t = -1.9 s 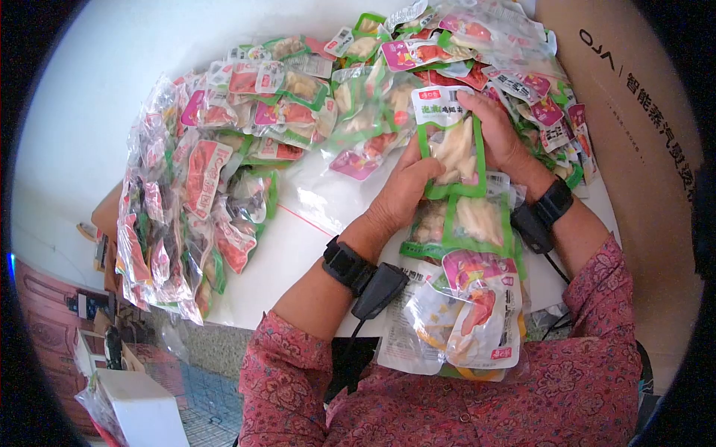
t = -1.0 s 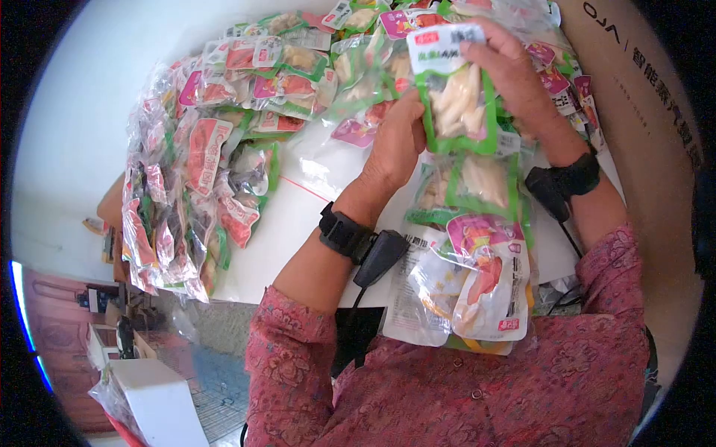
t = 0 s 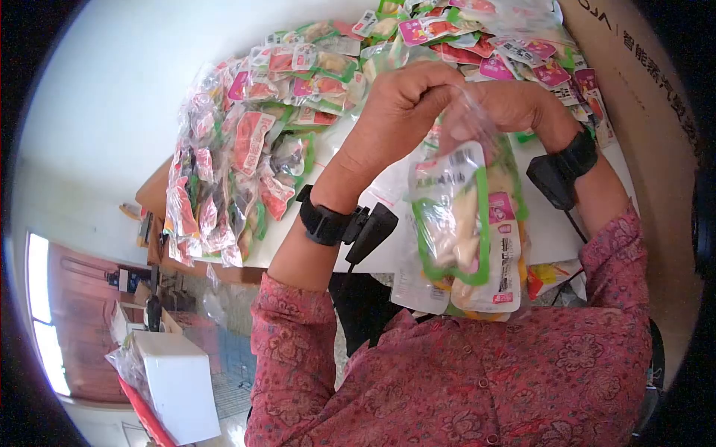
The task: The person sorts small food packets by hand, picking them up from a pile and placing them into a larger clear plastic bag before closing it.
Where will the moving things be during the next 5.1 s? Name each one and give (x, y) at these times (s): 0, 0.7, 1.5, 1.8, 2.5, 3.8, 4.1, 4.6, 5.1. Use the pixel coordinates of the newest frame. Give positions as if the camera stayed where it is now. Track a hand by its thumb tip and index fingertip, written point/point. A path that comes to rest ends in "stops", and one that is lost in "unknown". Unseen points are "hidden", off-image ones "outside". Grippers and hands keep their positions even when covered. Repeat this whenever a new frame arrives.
clear zip bag filled with snack packets: (461, 212) (468, 207) (442, 246) (424, 238) (263, 217) (282, 236) (280, 235) (367, 190) (386, 187)
green-edged chicken wing tip packet: (451, 215) (450, 229) (432, 266) (415, 273) (265, 248) (278, 251) (279, 254) (341, 196) (361, 177)
clear zip bag with a few packets: (380, 67) (380, 67) hidden hidden (369, 106) (436, 10) (318, 45) stops
white and magenta chicken steak packet: hidden hidden hidden hidden hidden (330, 139) (335, 132) (411, 51) (377, 28)
left hand: (450, 89)/(456, 85) (441, 101)/(447, 99) (480, 106)/(489, 97) (402, 116)/(416, 105) (198, 172)/(200, 165) (233, 165)/(235, 157) (233, 158)/(233, 148) (361, 79)/(366, 73) (362, 66)/(391, 80)
right hand: (453, 134)/(448, 140) (460, 83)/(452, 78) (466, 209)/(451, 193) (407, 173)/(400, 160) (402, 140)/(387, 121) (421, 66)/(407, 59) (390, 123)/(388, 121) (456, 30)/(450, 28) (441, 19)/(430, 21)

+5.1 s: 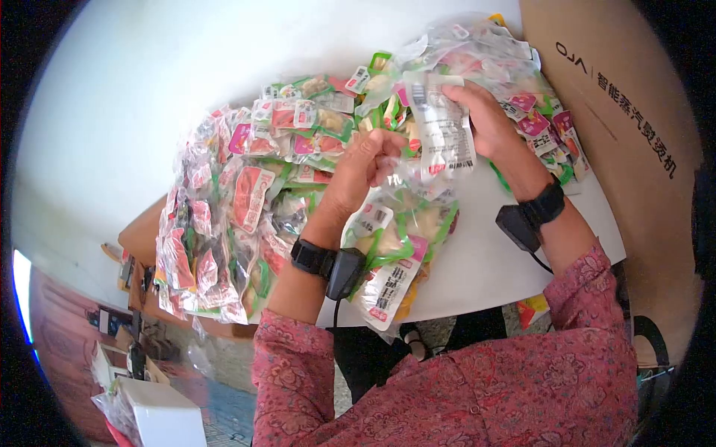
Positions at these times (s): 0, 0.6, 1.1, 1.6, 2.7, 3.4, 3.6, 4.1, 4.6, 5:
clear zip bag filled with snack packets: (401, 246) (392, 253) (396, 259) (397, 247) (395, 248) (395, 258) (397, 261) (397, 261) (392, 256) (377, 252)
green-edged chicken wing tip packet: (375, 237) (371, 241) (375, 243) (377, 243) (376, 245) (374, 250) (375, 250) (375, 250) (371, 249) (361, 262)
white and magenta chicken steak packet: (442, 125) (324, 176) (329, 184) (322, 166) (340, 147) (381, 152) (370, 156) (373, 156) (403, 124) (387, 155)
left hand: (377, 132)/(400, 145) (363, 156)/(378, 160) (352, 153)/(369, 154) (351, 157)/(361, 150) (358, 156)/(367, 149) (370, 168)/(377, 139) (380, 165)/(391, 150) (384, 170)/(395, 162) (387, 178)/(393, 174) (380, 162)/(380, 159)
right hand: (447, 87)/(436, 88) (396, 143)/(391, 140) (402, 139)/(393, 137) (397, 139)/(394, 124) (421, 111)/(416, 102) (433, 99)/(420, 103) (425, 104)/(417, 106) (435, 95)/(423, 103) (458, 73)/(446, 78) (424, 105)/(414, 100)

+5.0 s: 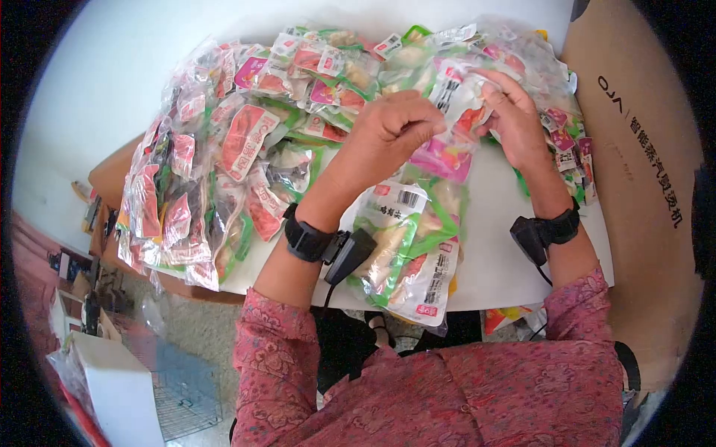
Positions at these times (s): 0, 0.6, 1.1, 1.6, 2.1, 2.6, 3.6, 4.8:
clear zip bag filled with snack packets: (412, 229) (419, 226) (431, 237) (435, 239) (427, 247) stops
green-edged chicken wing tip packet: (389, 237) (392, 236) (395, 242) (400, 247) (400, 253) stops
white and magenta chicken steak packet: (456, 121) (444, 234) (450, 230) (456, 236) stops
small green pickled-pepper snack packet: hidden hidden (459, 138) (451, 139) (480, 95) (466, 118) (445, 122) (444, 126)
left hand: (436, 127)/(437, 124) (446, 116)/(443, 121) (441, 150)/(437, 164) (448, 163)/(444, 174) (423, 120)/(431, 127) (436, 132)/(454, 122) (447, 143)/(452, 130) (432, 123)/(434, 117)
right hand: (489, 85)/(474, 77) (460, 181)/(455, 184) (479, 148)/(478, 149) (469, 145)/(455, 125) (505, 83)/(502, 71) (496, 83)/(489, 74) (466, 103)/(460, 104) (455, 118)/(449, 110)

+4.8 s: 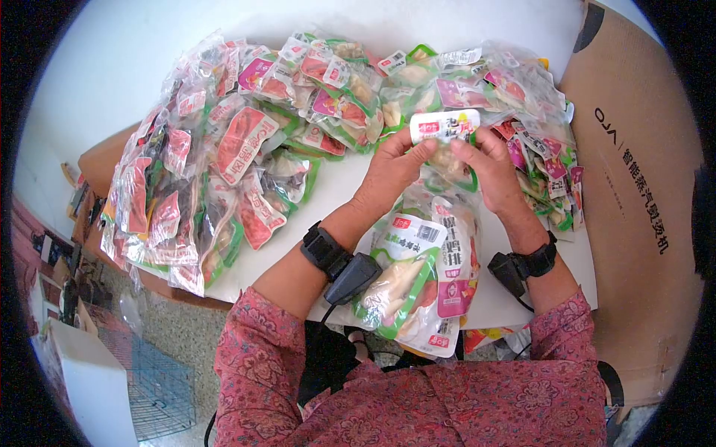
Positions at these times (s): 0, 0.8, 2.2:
left hand: (435, 145)/(437, 139) (428, 141)/(439, 148) (422, 133)/(436, 152)
right hand: (459, 142)/(452, 134) (472, 127)/(452, 134) (479, 124)/(452, 131)

